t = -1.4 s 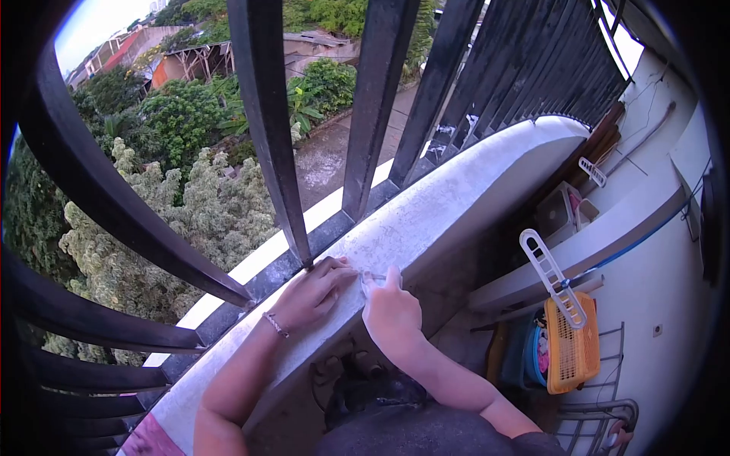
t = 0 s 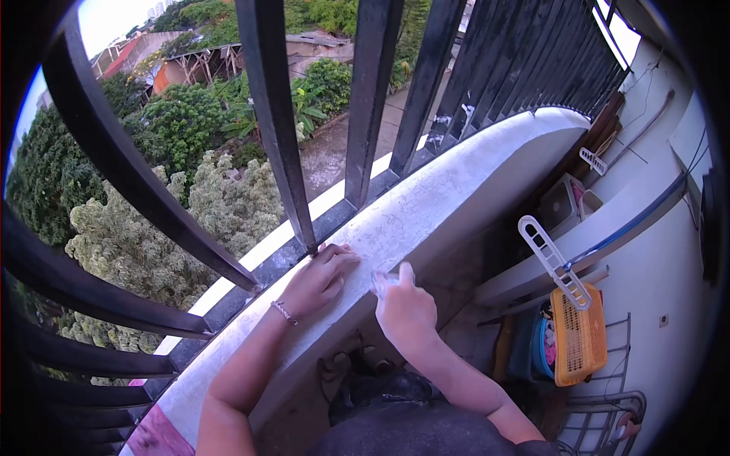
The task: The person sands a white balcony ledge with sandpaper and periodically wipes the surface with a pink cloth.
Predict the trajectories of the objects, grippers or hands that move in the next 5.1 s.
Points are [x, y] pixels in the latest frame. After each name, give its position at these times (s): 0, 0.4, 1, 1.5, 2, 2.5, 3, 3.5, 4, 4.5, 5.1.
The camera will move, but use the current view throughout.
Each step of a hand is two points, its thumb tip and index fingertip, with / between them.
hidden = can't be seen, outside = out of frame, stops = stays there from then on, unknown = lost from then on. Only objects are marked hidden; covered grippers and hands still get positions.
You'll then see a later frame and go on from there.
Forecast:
folded gray sandpaper: [388, 280] [379, 289] [369, 274] [369, 290] [364, 305] [399, 274] [388, 266] [386, 261] [399, 258] [403, 266] [390, 264]
right hand: [380, 293]/[380, 275] [368, 303]/[374, 283] [357, 289]/[363, 269] [358, 305]/[358, 284] [357, 321]/[348, 300] [386, 287]/[383, 267] [377, 281]/[376, 259] [375, 276]/[376, 256] [392, 272]/[386, 256] [394, 278]/[389, 258] [386, 278]/[379, 258]

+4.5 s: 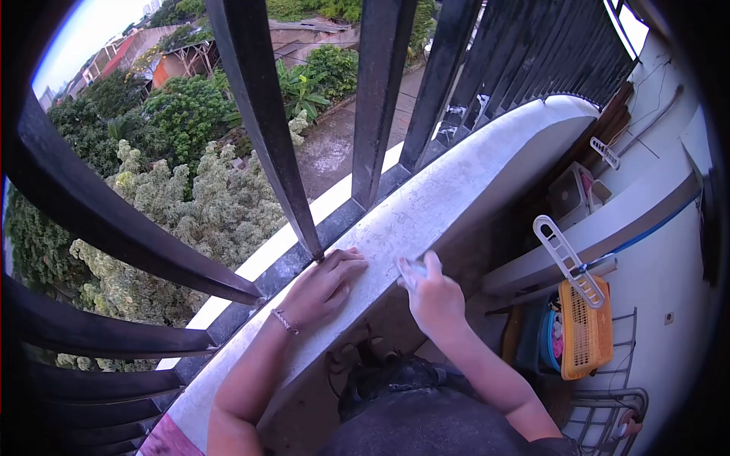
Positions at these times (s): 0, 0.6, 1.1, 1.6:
folded gray sandpaper: [415, 269] [401, 266] [390, 260] [397, 268]
left hand: [344, 287]/[366, 266] [346, 286]/[368, 266] [347, 286]/[367, 264] [369, 304]/[369, 256]
right hand: [405, 282]/[400, 261] [397, 282]/[389, 260] [388, 277]/[380, 256] [389, 286]/[383, 265]

